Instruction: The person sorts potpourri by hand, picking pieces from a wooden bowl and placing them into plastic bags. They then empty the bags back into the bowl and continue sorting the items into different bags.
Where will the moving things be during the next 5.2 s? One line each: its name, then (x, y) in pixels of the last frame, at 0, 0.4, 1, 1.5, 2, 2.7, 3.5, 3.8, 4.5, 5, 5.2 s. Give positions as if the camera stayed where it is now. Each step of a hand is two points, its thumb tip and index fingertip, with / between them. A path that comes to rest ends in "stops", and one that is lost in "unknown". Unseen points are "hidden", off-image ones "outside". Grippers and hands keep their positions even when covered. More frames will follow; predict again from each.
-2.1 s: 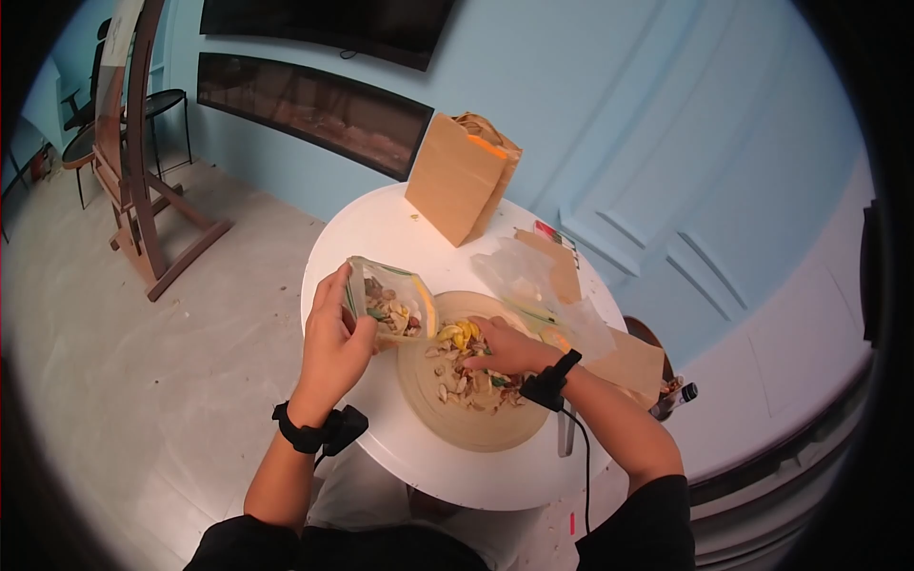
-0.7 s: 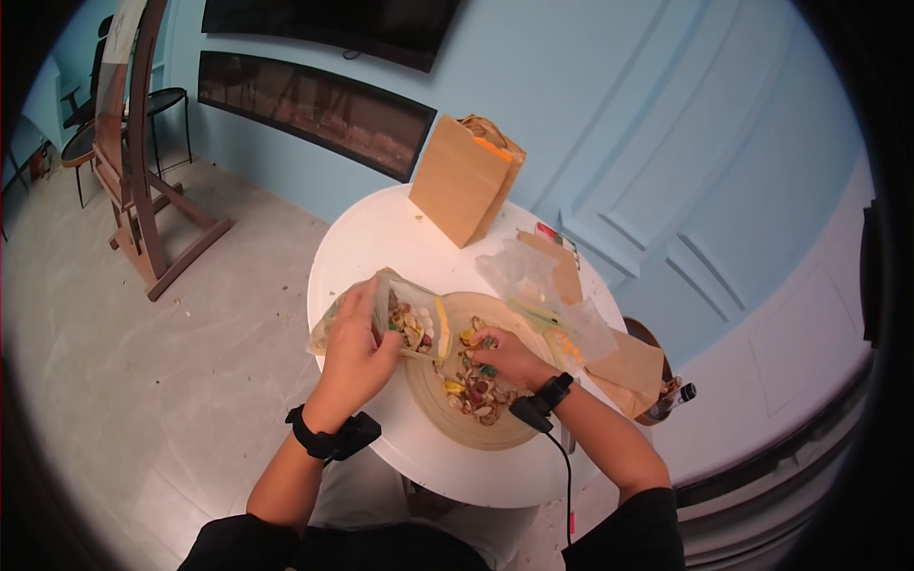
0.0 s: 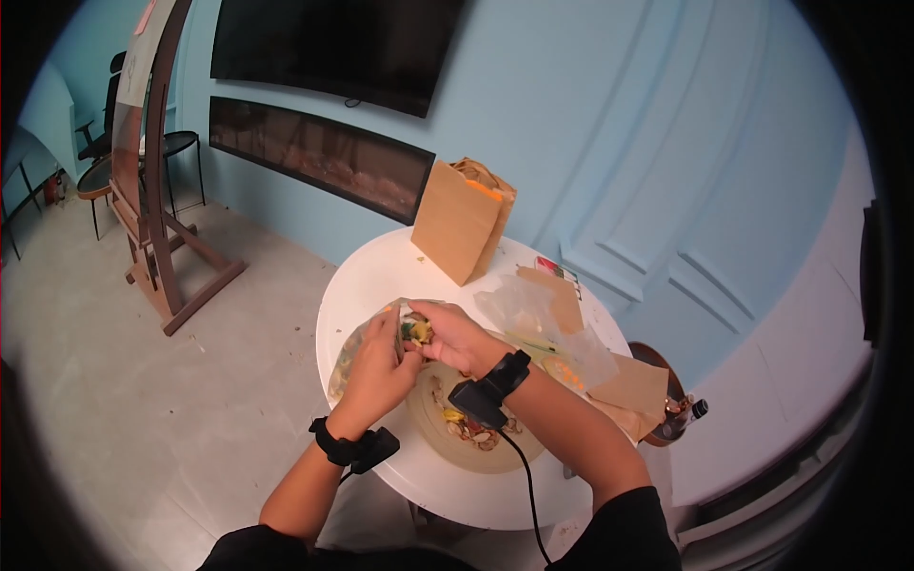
zip bag filled with potpourri: (357, 350) (404, 333) (409, 340) (405, 263) (456, 257) (483, 277) (470, 268) (454, 257) (434, 244) stops
left hand: (403, 352)/(393, 307) (385, 344)/(373, 299) (384, 348)/(373, 305) (396, 230)/(402, 220) (455, 213)/(451, 212) (492, 261)/(495, 231) (474, 255)/(471, 245) (445, 257)/(441, 248) (429, 266)/(426, 258) stops
right hand: (408, 305)/(399, 307) (467, 313)/(459, 316) (475, 412)/(483, 372) (522, 382)/(515, 369) (524, 389)/(513, 395) (524, 391)/(516, 395) (516, 397)/(513, 401) (524, 396)/(519, 402) (507, 268)/(511, 271) (507, 266)/(513, 264) (484, 268)/(506, 265)

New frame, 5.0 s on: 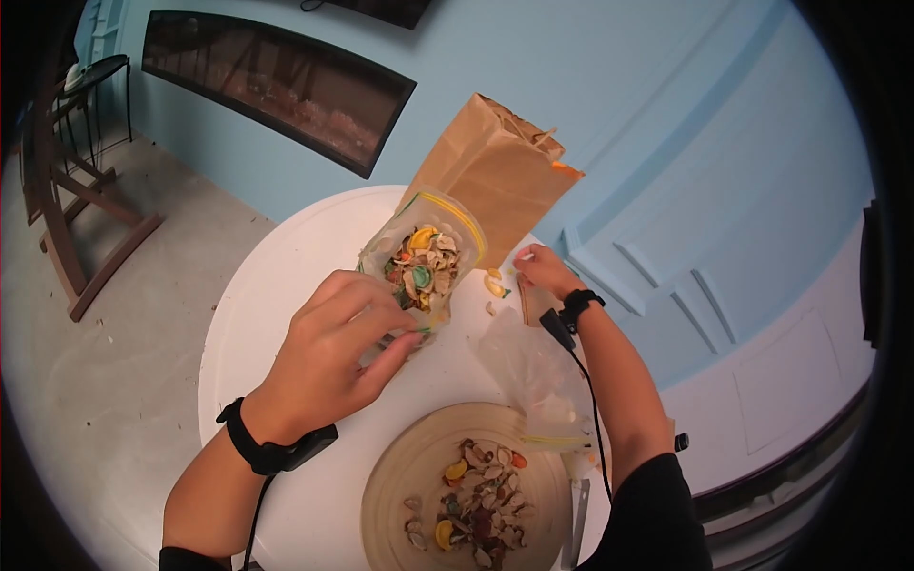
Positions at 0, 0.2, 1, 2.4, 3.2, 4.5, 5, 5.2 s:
zip bag filled with potpourri: (420, 267) (420, 267) (421, 269) (419, 272) (421, 283) (392, 298) (363, 292) (363, 292)
pale dried citrus slice: (496, 284) (492, 272) hidden (489, 284) (501, 530) hidden hidden hidden
left hand: (406, 341)/(406, 328) (402, 341)/(402, 329) (405, 343)/(403, 334) (401, 343)/(399, 331) (427, 300)/(421, 288) (437, 356)/(469, 325) (502, 532)/(508, 490) (483, 526)/(492, 492)
right hand: (509, 269)/(515, 265) (477, 271)/(502, 261) (486, 277)/(495, 279) (472, 284)/(476, 285) (503, 537)/(500, 512) (568, 532)/(558, 523) (582, 510)/(580, 499) (578, 511)/(576, 499)

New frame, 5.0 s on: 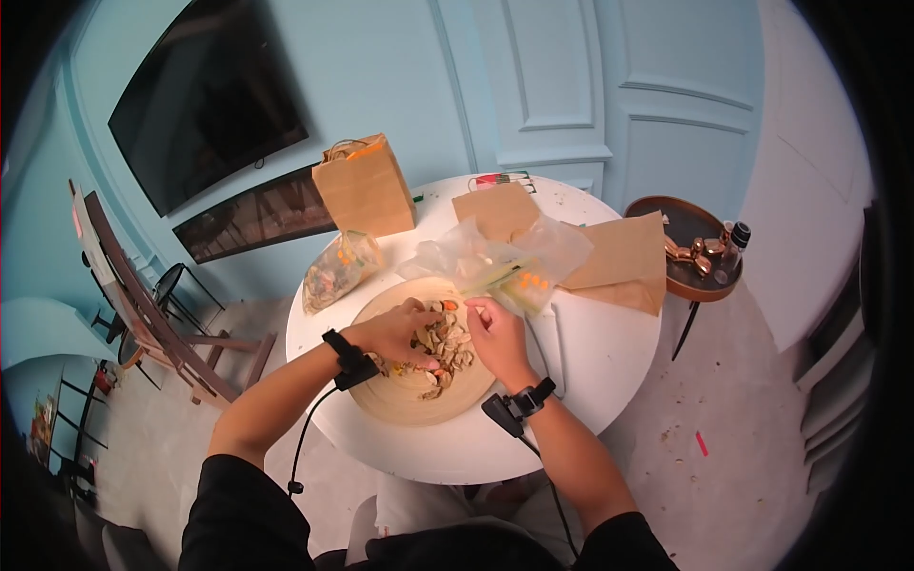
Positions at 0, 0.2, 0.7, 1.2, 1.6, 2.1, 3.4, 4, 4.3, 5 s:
clear zip bag with green seal: (464, 258) (464, 258) (464, 258) (464, 258) (464, 258) (473, 252) (326, 349) (318, 339) (325, 350) (369, 264)
pale dried citrus slice: hidden hidden hidden (434, 323) (438, 332) hidden hidden (448, 328) (447, 336) (440, 342)
left hand: (433, 354)/(436, 324) (425, 355)/(429, 331) (410, 332)/(412, 322) (421, 326)/(422, 315) (435, 321)/(434, 308) (450, 281)/(451, 272) (327, 398)/(331, 380) (312, 379)/(305, 363) (306, 386)/(301, 367) (334, 297)/(332, 251)
right hand: (469, 311)/(468, 304) (468, 312)/(466, 306) (465, 320)/(462, 313) (450, 335)/(451, 324) (451, 333)/(455, 333) (455, 331)/(463, 333) (454, 333)/(457, 326) (453, 335)/(455, 325) (450, 337)/(450, 328) (449, 339)/(452, 335)

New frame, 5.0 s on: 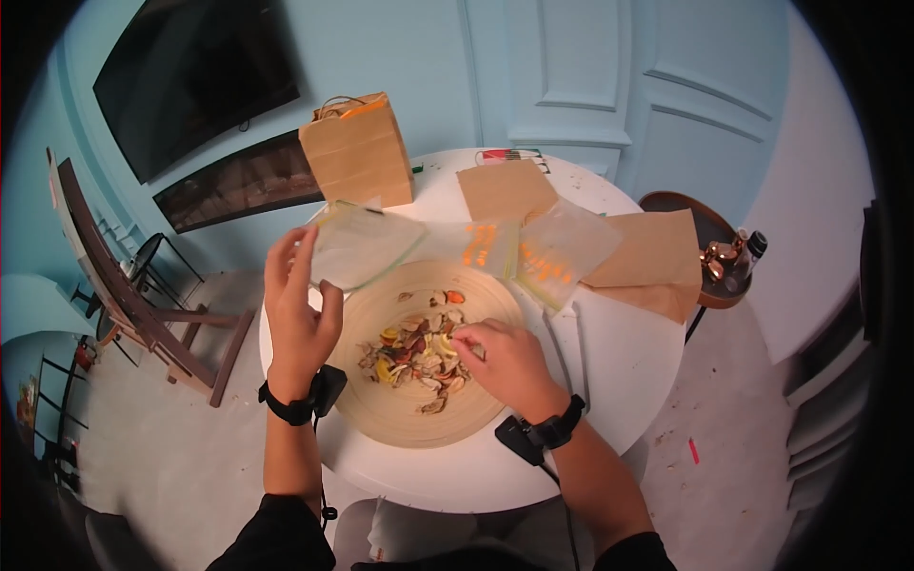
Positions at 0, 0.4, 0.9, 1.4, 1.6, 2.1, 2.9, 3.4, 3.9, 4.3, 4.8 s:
clear zip bag with green seal: (360, 244) (332, 259) (326, 267) (337, 277) (340, 278) (331, 275) (297, 336) (294, 351) (275, 351) (291, 359) (280, 365)
pale dried citrus slice: (444, 344) (439, 348) (435, 351) (435, 351) (435, 351) (439, 361) (451, 351) (391, 364) hidden hidden hidden
yellow dried citrus slice: (383, 370) (383, 370) (383, 370) (383, 370) (383, 370) (383, 370) (383, 370) (384, 369) (385, 369) (405, 366) (340, 357)
left hand: (315, 288)/(313, 227) (299, 298)/(292, 248) (293, 299)/(289, 257) (298, 311)/(293, 253) (301, 315)/(296, 255) (295, 315)/(284, 252) (295, 376)/(259, 324) (334, 403)/(293, 355) (301, 390)/(254, 352) (311, 401)/(265, 364) (329, 406)/(283, 363)
right hand: (458, 344)/(461, 339) (447, 348)/(455, 341) (452, 344)/(457, 339) (440, 366)/(446, 347) (444, 372)/(448, 356) (443, 374)/(441, 362) (448, 360)/(451, 353) (376, 377)/(384, 365) (373, 370)/(376, 357) (390, 363)/(392, 358) (326, 344)/(329, 340)

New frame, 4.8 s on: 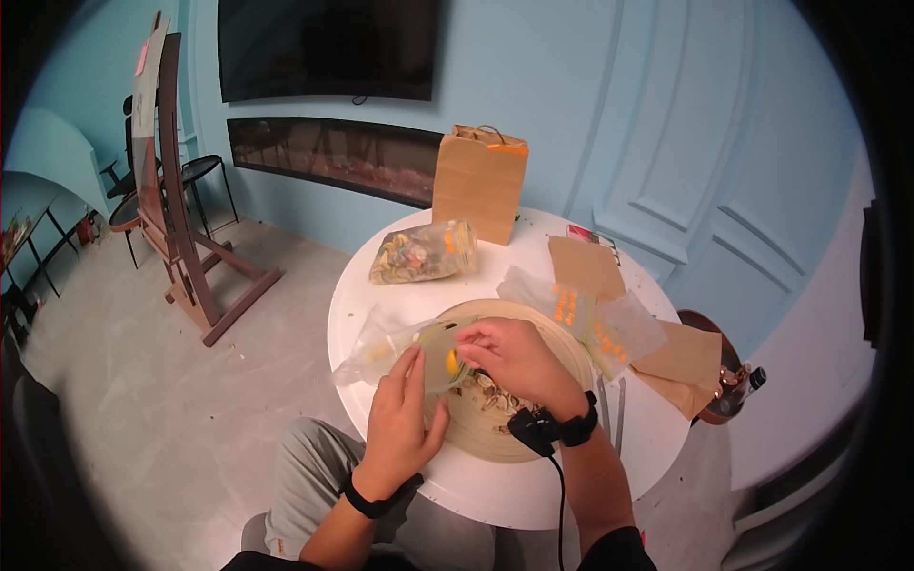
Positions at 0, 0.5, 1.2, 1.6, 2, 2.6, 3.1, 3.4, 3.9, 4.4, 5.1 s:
clear zip bag with green seal: (403, 350) (379, 349) (373, 345) (377, 339) (386, 347) (405, 346) (411, 312) (398, 307) (413, 326) (435, 312) (427, 302)
yellow dried citrus slice: hidden (474, 359) (439, 357) hidden hidden hidden hidden hidden hidden hidden hidden
left hand: (440, 402)/(419, 351) (402, 400)/(372, 349) (423, 399)/(400, 346) (415, 395)/(385, 342) (422, 401)/(394, 348) (444, 407)/(426, 343) (417, 361)/(404, 303) (403, 346)/(390, 299) (418, 378)/(401, 326) (424, 371)/(408, 317) (414, 342)/(404, 330)
right hand: (467, 347)/(462, 343) (482, 362)/(478, 353) (456, 340)/(451, 336) (500, 376)/(496, 364) (520, 375)/(524, 367) (526, 361)/(522, 359) (532, 321)/(532, 318) (535, 357)/(536, 348) (457, 355)/(452, 347) (472, 349)/(470, 338) (495, 378)/(499, 371)

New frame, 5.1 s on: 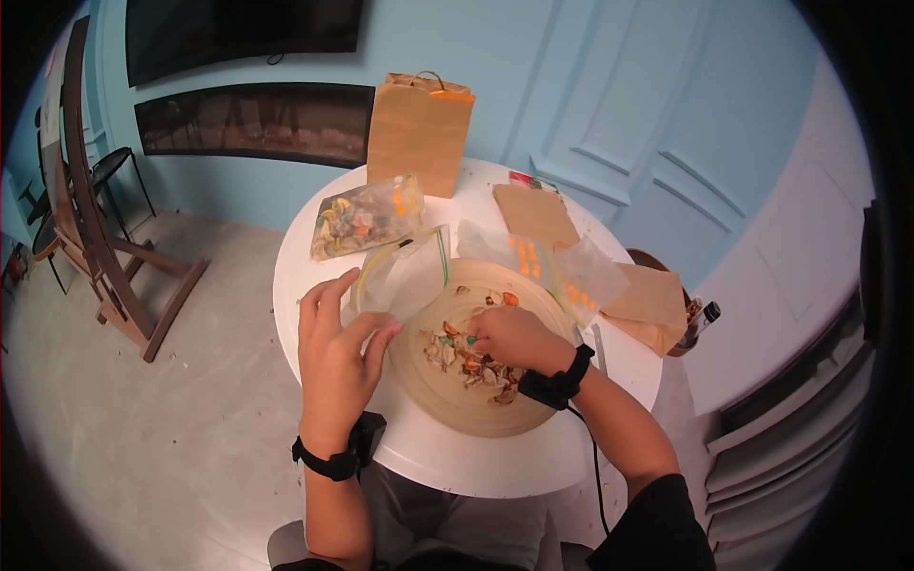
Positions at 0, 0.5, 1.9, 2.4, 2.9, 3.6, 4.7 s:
clear zip bag with green seal: (403, 278) (405, 282) (406, 269) (408, 278) (414, 275) (422, 303) (382, 285)
left hand: (395, 329)/(382, 317) (390, 332)/(386, 322) (392, 318)/(398, 304) (394, 330)/(402, 316) (401, 332)/(410, 318) (408, 367)/(421, 353) (371, 336)/(374, 319)
right hand: (477, 347)/(477, 337) (513, 314)/(515, 313) (505, 353)/(498, 326) (491, 320)/(487, 308) (499, 303)/(481, 293) (467, 305)/(464, 294) (497, 322)/(496, 323)

